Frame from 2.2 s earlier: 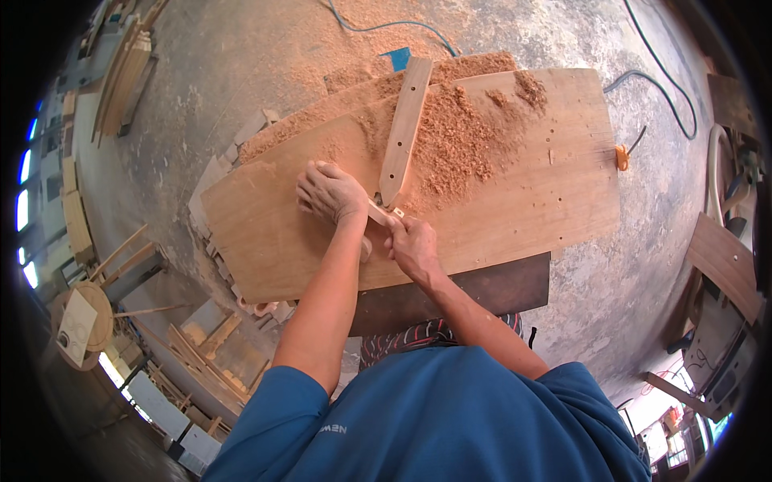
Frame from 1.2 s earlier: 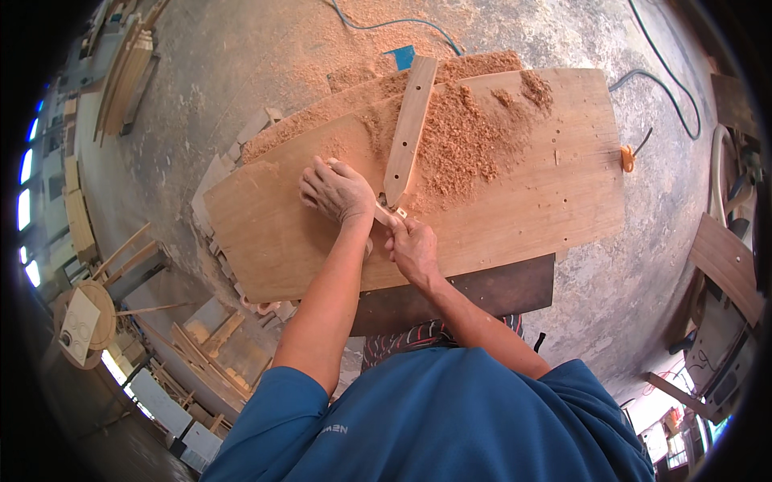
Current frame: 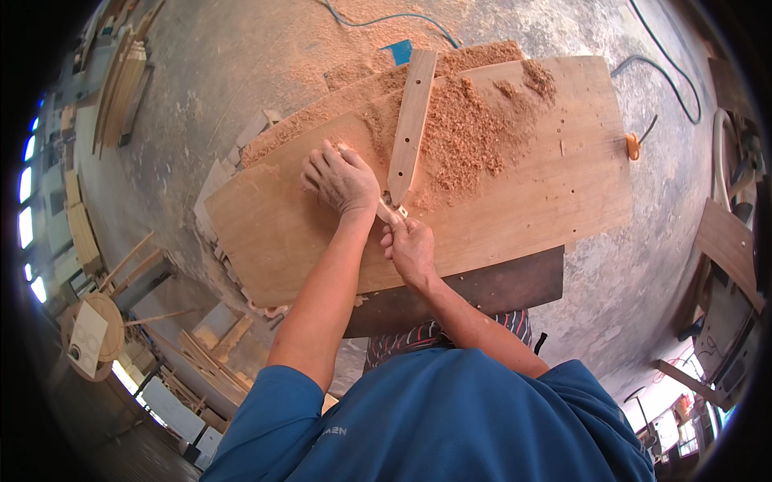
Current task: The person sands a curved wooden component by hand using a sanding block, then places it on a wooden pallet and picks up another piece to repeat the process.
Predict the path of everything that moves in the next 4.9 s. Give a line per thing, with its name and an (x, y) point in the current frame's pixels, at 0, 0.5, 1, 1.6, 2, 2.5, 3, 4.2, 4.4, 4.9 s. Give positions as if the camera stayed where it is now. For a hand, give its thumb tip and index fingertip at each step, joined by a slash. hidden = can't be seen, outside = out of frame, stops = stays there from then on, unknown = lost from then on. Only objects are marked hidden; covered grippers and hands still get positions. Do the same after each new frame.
left hand: (344, 149)/(328, 144) (349, 142)/(333, 136) (352, 140)/(335, 130) (354, 136)/(340, 126) (355, 135)/(341, 125) (358, 133)/(345, 122) stops

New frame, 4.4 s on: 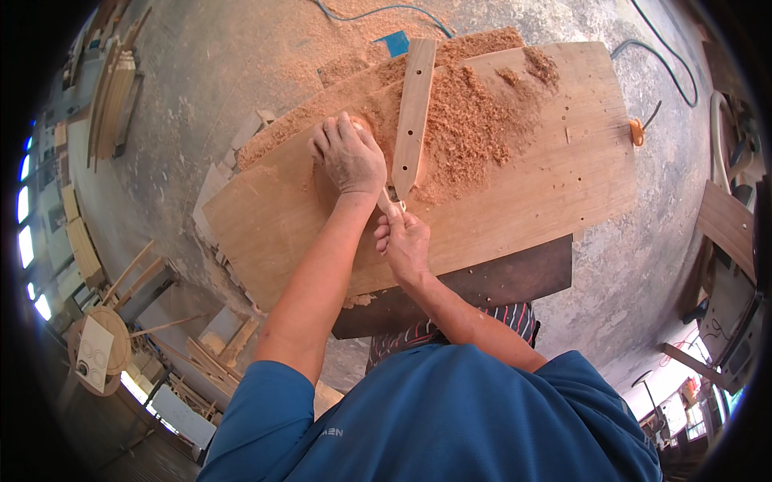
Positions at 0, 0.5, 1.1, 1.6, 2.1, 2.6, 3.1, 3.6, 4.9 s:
U-shaped wooden piece: (380, 193) (379, 191) (377, 191) (377, 189) (378, 190) (377, 190) (377, 189) (375, 189) (341, 240)
left hand: (359, 129)/(347, 115) (358, 130)/(345, 116) (354, 131)/(341, 116) (361, 127)/(348, 112) (363, 126)/(351, 110) (362, 124)/(352, 108) (366, 124)/(357, 107) (368, 123)/(358, 104) (304, 199)/(293, 193)
right hand: (394, 207)/(382, 223) (394, 207)/(382, 222) (393, 209)/(381, 222) (393, 207)/(382, 222) (392, 206)/(380, 220) (390, 207)/(379, 221) (388, 208)/(376, 220) (387, 208)/(374, 221) (356, 247)/(355, 262)

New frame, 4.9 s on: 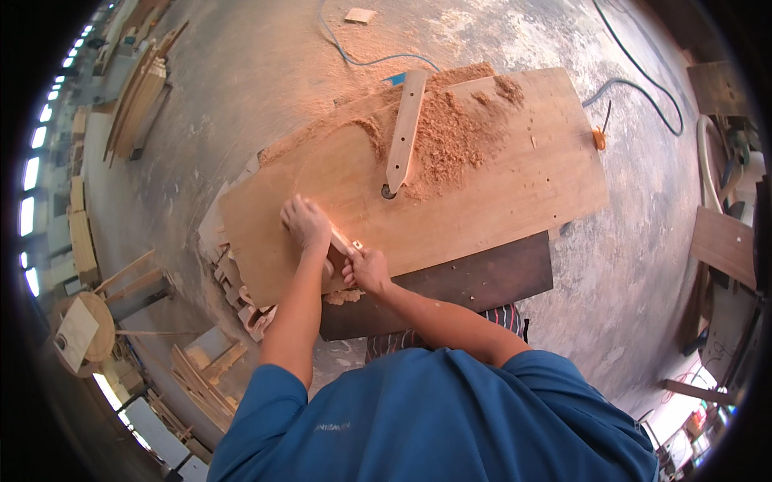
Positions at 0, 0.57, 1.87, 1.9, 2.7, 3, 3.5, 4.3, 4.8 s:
U-shaped wooden piece: (335, 241) (342, 277) (322, 344) (323, 348) (314, 402) (314, 409) (299, 404) (250, 375) (229, 361)
left hand: (307, 202)/(298, 197) (312, 285)/(303, 272) (335, 354)/(318, 356) (336, 357)/(320, 359) (338, 400)/(331, 397) (322, 402)/(322, 396) (298, 399)/(302, 393) (256, 369)/(254, 361) (266, 365)/(270, 366)
right hand: (348, 247)/(346, 261) (362, 254)/(364, 262) (330, 305)/(326, 297) (332, 309)/(326, 302) (328, 385)/(323, 381) (324, 386)/(315, 369) (319, 393)/(285, 385) (275, 376)/(249, 355) (256, 356)/(250, 327)

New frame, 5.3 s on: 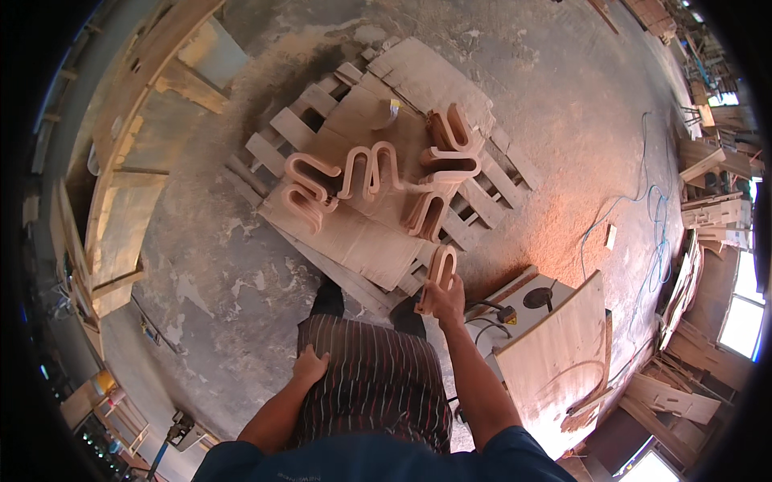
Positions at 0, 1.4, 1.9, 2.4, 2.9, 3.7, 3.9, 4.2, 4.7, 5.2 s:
U-shaped wooden piece: (439, 277) (357, 175) stops
U-shaped wooden piece: (428, 213) (428, 213) (428, 206) (390, 265) (382, 360) outside outside outside outside outside
left hand: (327, 353)/(308, 343) (332, 331)/(317, 324) (331, 328)/(317, 323) (331, 320)/(316, 313) (342, 350)/(339, 341) (378, 454)/(372, 451) (379, 471)/(371, 466) outside outside outside
right hand: (428, 282)/(447, 274) (394, 199)/(407, 187) (405, 179)/(410, 175) (393, 267)/(390, 283) (410, 345)/(396, 363) (457, 471)/(444, 458) outside/(442, 478) outside outside outside

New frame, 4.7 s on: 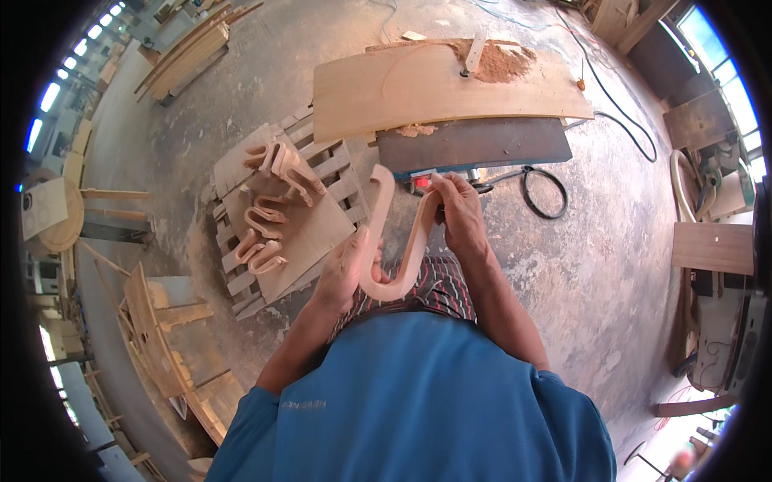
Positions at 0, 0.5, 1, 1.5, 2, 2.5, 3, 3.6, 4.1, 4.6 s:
U-shaped wooden piece: (396, 241) (365, 212) (350, 202) (370, 184) (371, 184) (385, 194) (387, 201) (388, 207) (390, 206) (382, 202)
left hand: (358, 231)/(380, 241) (328, 204)/(348, 215) (314, 196)/(336, 206) (362, 206)/(365, 191) (353, 186)/(364, 186) (365, 202)/(373, 195) (367, 207)/(375, 199) (368, 214)/(374, 206) (372, 214)/(375, 206) (365, 204)/(372, 199)
right hand: (438, 175)/(430, 191) (380, 232)/(377, 238) (367, 255)/(361, 236) (395, 200)/(383, 196) (407, 193)/(386, 191) (414, 162)/(401, 166) (429, 158)/(406, 163) (428, 160)/(405, 166) (433, 163)/(408, 165) (413, 154)/(427, 131)

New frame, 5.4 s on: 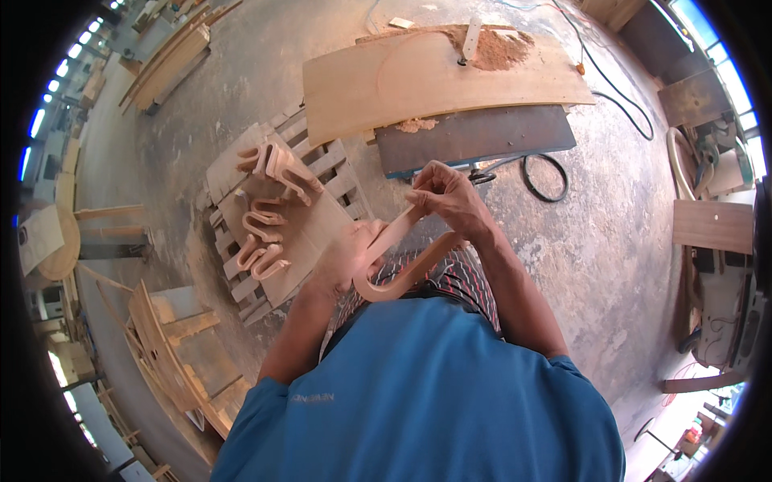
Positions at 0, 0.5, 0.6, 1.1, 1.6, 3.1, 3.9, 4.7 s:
U-shaped wooden piece: (404, 255) (398, 241) (396, 239) (394, 220) (384, 192) (469, 169) (493, 120) (490, 109)
left hand: (380, 225)/(396, 237) (367, 206)/(393, 216) (366, 204)/(392, 215) (371, 201)/(386, 203) (351, 177)/(368, 185) (430, 145)/(441, 151) (455, 100)/(462, 104) (455, 109)/(459, 108)
right hand: (409, 194)/(419, 192) (419, 181)/(416, 180) (421, 179)/(414, 176) (436, 169)/(437, 161) (410, 204)/(413, 198) (487, 151)/(474, 149) (500, 98)/(490, 100) (514, 105)/(518, 118)

